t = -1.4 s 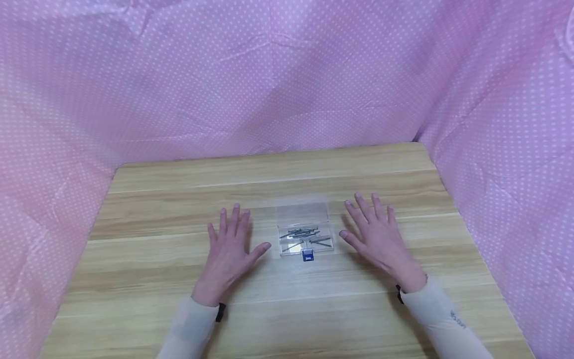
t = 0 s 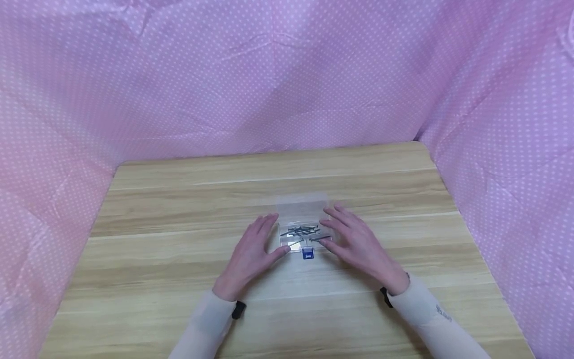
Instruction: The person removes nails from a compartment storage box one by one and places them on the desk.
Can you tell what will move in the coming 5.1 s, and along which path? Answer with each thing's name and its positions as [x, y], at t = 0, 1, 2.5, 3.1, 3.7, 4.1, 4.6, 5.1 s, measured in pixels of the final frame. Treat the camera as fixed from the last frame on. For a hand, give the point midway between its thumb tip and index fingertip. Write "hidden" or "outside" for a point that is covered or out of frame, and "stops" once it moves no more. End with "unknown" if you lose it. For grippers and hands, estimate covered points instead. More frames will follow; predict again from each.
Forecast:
steel nail: [321, 237] [321, 237] [317, 240] [317, 239] [322, 233] [331, 228] [342, 222] [350, 217]
right hand: [320, 235] [316, 245] [314, 245] [314, 244] [320, 238] [328, 233] [341, 225] [348, 220]

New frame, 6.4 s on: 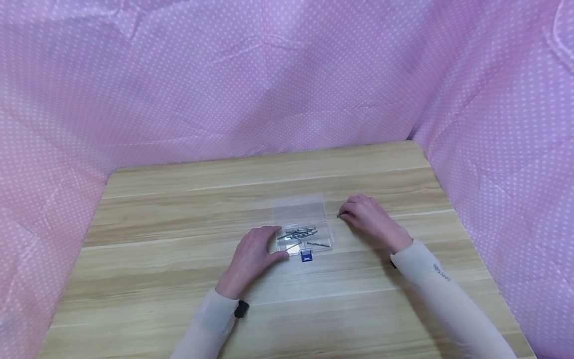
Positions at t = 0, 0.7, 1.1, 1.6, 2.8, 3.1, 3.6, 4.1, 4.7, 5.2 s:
right hand: [339, 217] [339, 218] [338, 222] [328, 234] [314, 248] [313, 247] [313, 247] [313, 247] [313, 248] [315, 243]

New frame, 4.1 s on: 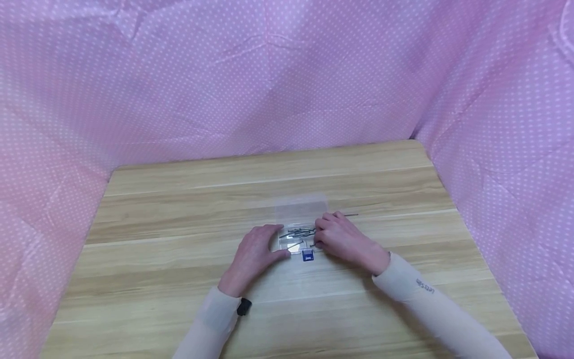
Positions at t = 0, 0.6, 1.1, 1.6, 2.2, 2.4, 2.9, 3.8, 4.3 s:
steel nail: [316, 245] [316, 244] [319, 239] [327, 236] [335, 233] [339, 231] [348, 226] [351, 220] [349, 219]
right hand: [315, 246] [315, 246] [317, 242] [323, 241] [332, 237] [336, 235] [347, 228] [352, 222] [348, 220]

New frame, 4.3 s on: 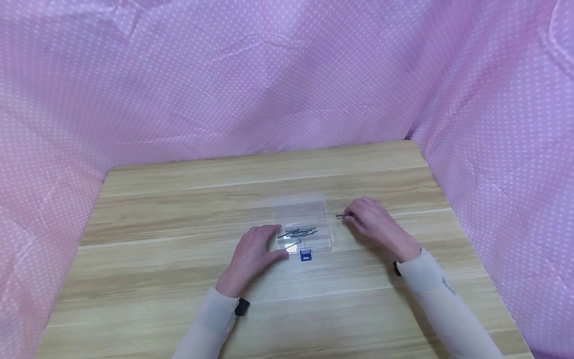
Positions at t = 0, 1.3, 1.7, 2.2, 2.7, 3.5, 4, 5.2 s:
right hand: [345, 219] [342, 219] [343, 219] [344, 220] [342, 219] [320, 230] [310, 235] [306, 237]

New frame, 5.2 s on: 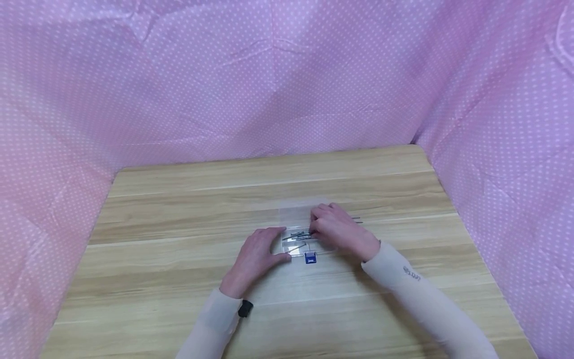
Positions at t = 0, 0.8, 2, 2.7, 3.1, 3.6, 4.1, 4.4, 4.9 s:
steel nail: [307, 232] [309, 232] [316, 232] [327, 229] [334, 227] [343, 225] [348, 224] [351, 224] [353, 225]
right hand: [311, 239] [312, 236] [322, 235] [333, 233] [341, 230] [350, 229] [355, 228] stops

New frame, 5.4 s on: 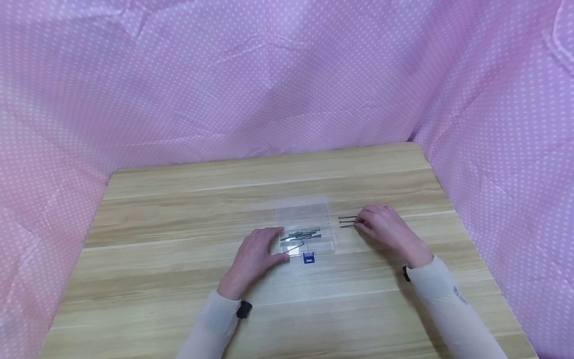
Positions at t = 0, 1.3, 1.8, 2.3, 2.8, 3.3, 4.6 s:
right hand: [357, 227] [349, 227] [326, 233] [308, 235] [295, 236] stops

